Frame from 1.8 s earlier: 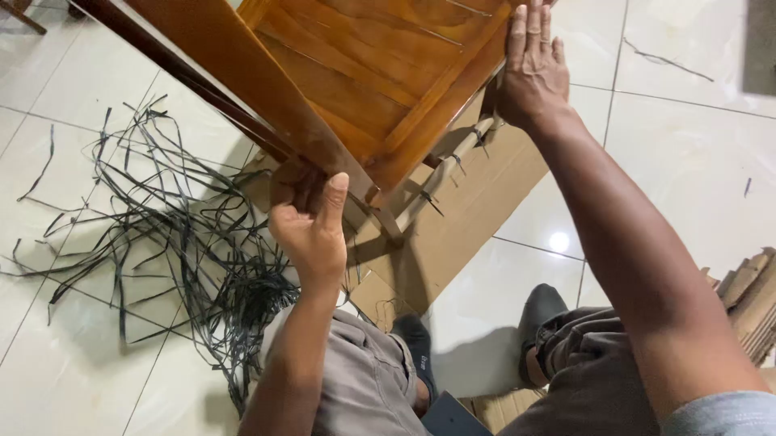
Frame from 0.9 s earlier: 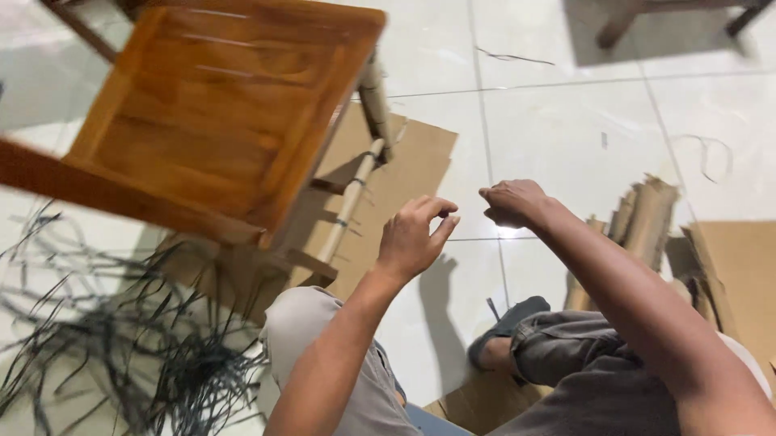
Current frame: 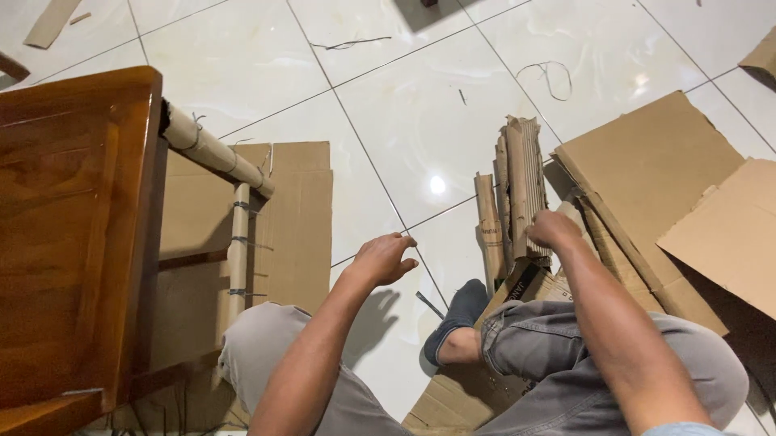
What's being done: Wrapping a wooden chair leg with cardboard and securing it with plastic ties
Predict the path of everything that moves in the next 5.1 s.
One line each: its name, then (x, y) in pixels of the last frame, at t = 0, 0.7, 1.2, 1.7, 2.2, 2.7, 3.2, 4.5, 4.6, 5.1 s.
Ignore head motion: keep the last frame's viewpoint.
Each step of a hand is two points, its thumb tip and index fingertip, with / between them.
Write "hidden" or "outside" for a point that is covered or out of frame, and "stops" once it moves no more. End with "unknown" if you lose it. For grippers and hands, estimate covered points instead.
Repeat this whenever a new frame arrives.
folded cardboard strip with blue and red print: (524, 184) (486, 191) (442, 208) (453, 206) (366, 204) (311, 291) (226, 362) (174, 361) (167, 365) (169, 365)
left hand: (410, 263)/(412, 248) (409, 266)/(410, 251) (403, 265)/(405, 249) (386, 274)/(386, 258) (357, 259)/(322, 223) (313, 307)/(305, 277) (248, 366)/(235, 344) (217, 349)/(216, 339) (209, 331)/(214, 324) (211, 328)/(213, 323)
right hand: (529, 232)/(536, 230) (463, 249)/(471, 249) (442, 266)/(450, 252) (447, 265)/(455, 261) (393, 279)/(387, 271) (365, 299)/(353, 290) (281, 342)/(257, 319) (208, 356)/(198, 324) (214, 351)/(196, 324) (218, 352)/(206, 327)

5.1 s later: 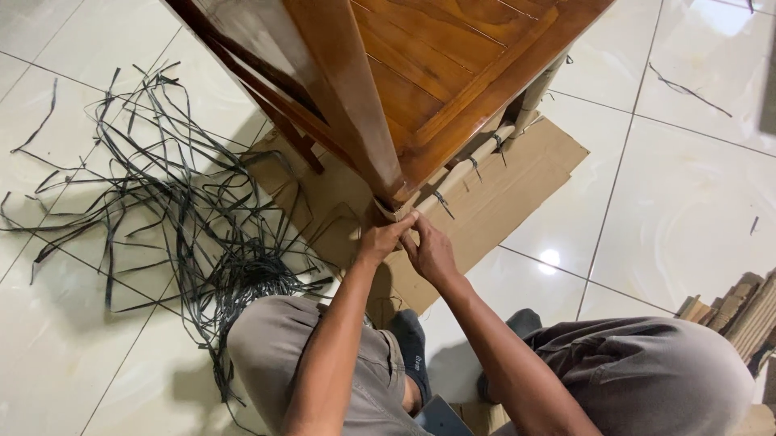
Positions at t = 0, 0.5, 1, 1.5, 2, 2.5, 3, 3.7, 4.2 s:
folded cardboard strip with blue and red print: (394, 214) (383, 221) (380, 226) (384, 219) stops
thin black plastic tie: hidden hidden hidden hidden hidden hidden (303, 291) (340, 266) (342, 279)
left hand: (425, 215)/(413, 211) (409, 226)/(393, 247) (391, 237)/(371, 221) (372, 293)/(360, 278) (346, 304)/(330, 291) (308, 298)/(292, 297) (308, 287)/(299, 291) (321, 274)/(326, 273) (315, 274)/(317, 275)
right hand: (404, 234)/(410, 210) (408, 239)/(424, 210) (408, 251)/(422, 228) (404, 284)/(413, 278) (403, 299)/(405, 292) (404, 304)/(406, 297) (407, 301)/(408, 294) (364, 262)/(361, 256) (356, 283)/(361, 291)

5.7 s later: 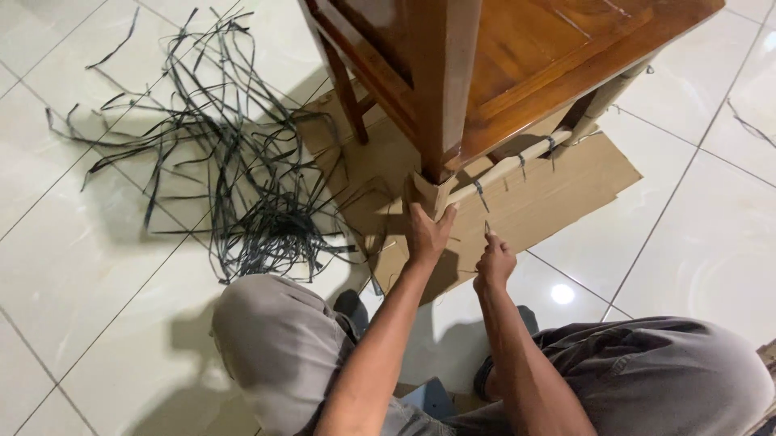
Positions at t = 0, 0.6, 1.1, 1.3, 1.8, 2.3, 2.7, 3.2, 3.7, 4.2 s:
folded cardboard strip with blue and red print: (430, 196) (442, 198) (447, 198) (444, 196) (435, 205) (443, 199) stops
thin black plastic tie: (487, 229) (478, 180) hidden hidden hidden (420, 203) (448, 210) stops
left hand: (454, 208)/(423, 202) (467, 195)/(439, 177) (463, 209)/(449, 185) (439, 187)/(442, 174) (421, 194)/(428, 180) (424, 202)/(425, 208) (436, 213)/(437, 212) (453, 218)/(450, 216) (448, 223)/(450, 218) (445, 230)/(451, 223)
right hand: (492, 233)/(493, 241) (480, 179)/(482, 183) (455, 209)/(455, 190) (434, 212)/(436, 185) (436, 207)/(440, 186) (437, 206)/(448, 181) (455, 211)/(462, 206) (447, 237)/(443, 235) (465, 216)/(462, 218) (451, 213)/(452, 215)

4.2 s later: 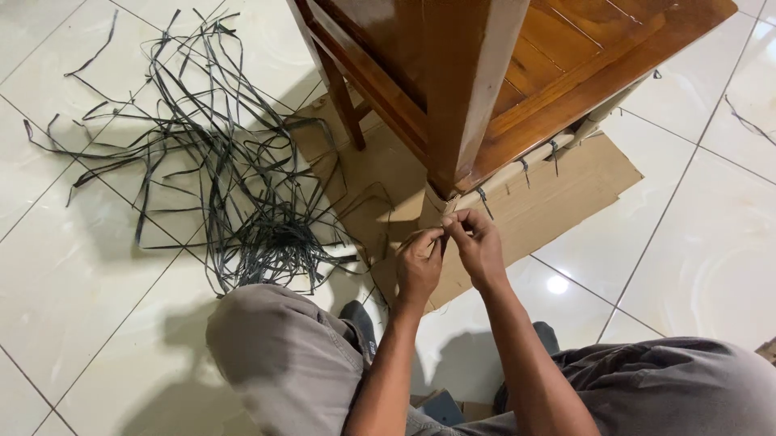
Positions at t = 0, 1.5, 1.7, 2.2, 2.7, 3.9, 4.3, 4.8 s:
left hand: (439, 239)/(445, 233) (442, 227)/(442, 231) (441, 230)/(443, 230) (438, 237)/(444, 234) (434, 232)/(437, 230) (437, 220)/(437, 224) stops
right hand: (445, 222)/(446, 224) (456, 243)/(453, 239) (455, 228)/(453, 218) (440, 225)/(443, 223) stops

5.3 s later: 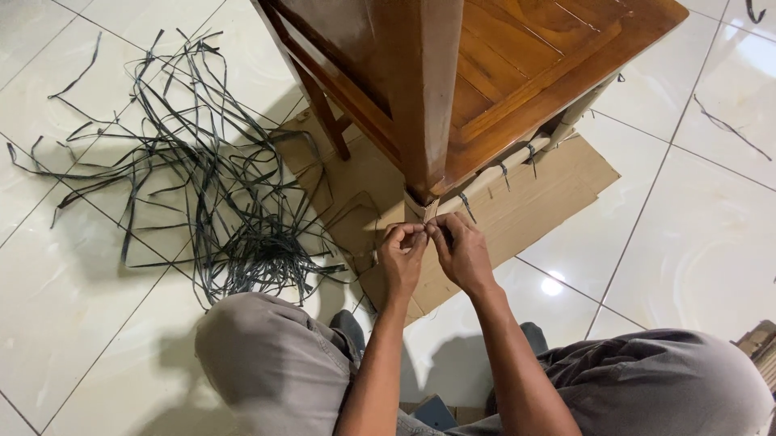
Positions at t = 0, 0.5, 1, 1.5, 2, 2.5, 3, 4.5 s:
left hand: (423, 237)/(422, 230) (417, 231)/(418, 231) (410, 224)/(407, 227) (409, 231)/(415, 230) (417, 235)/(417, 230) (414, 233)/(413, 227) (408, 232)/(420, 229) (417, 222)/(416, 226)

